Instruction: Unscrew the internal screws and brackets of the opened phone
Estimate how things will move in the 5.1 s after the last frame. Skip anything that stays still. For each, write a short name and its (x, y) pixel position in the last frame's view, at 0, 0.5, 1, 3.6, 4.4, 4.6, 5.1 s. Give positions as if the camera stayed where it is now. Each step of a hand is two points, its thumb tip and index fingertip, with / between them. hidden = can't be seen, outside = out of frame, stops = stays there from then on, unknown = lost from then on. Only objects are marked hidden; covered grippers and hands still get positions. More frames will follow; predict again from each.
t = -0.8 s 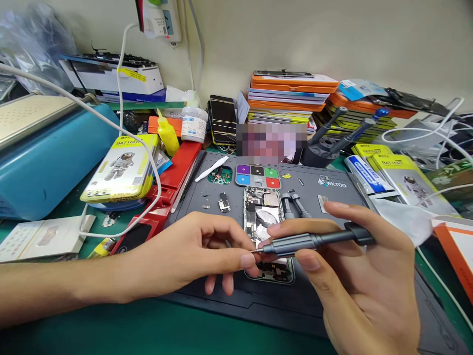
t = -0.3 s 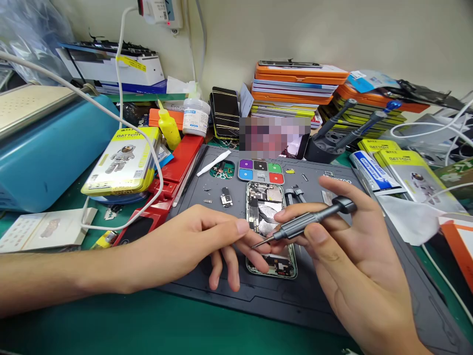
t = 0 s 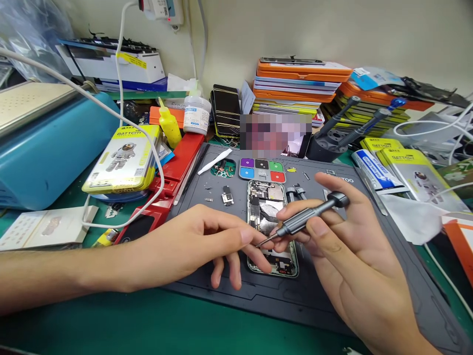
gray precision screwdriver: (303, 219) (300, 221) (296, 222) (278, 240) (275, 239) (273, 238) (274, 243)
left hand: (262, 232)/(279, 254) (261, 256)/(279, 268) (261, 261)/(276, 272) (235, 242)/(236, 253) (235, 244)/(238, 254) (234, 243)/(239, 253) (244, 246)/(248, 251)
right hand: (311, 213)/(318, 177) (306, 214)/(311, 179) (304, 215)/(306, 180) (305, 253)/(278, 210) (302, 250)/(272, 213) (312, 243)/(267, 210) (296, 254)/(275, 214)

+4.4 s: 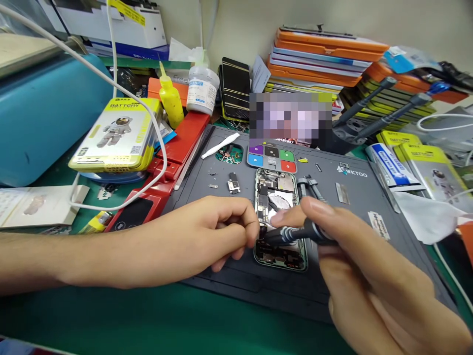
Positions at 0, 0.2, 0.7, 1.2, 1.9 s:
gray precision screwdriver: (296, 234) (296, 232) (295, 238) (401, 191) (336, 214)
left hand: (243, 235)/(248, 246) (242, 234)/(248, 245) (254, 238)/(257, 243) (257, 249)/(262, 252) (261, 254)/(263, 260)
right hand: (321, 246)/(303, 204) (336, 240)/(298, 200) (314, 250)/(309, 205) (412, 194)/(471, 105) (342, 182)/(326, 176)

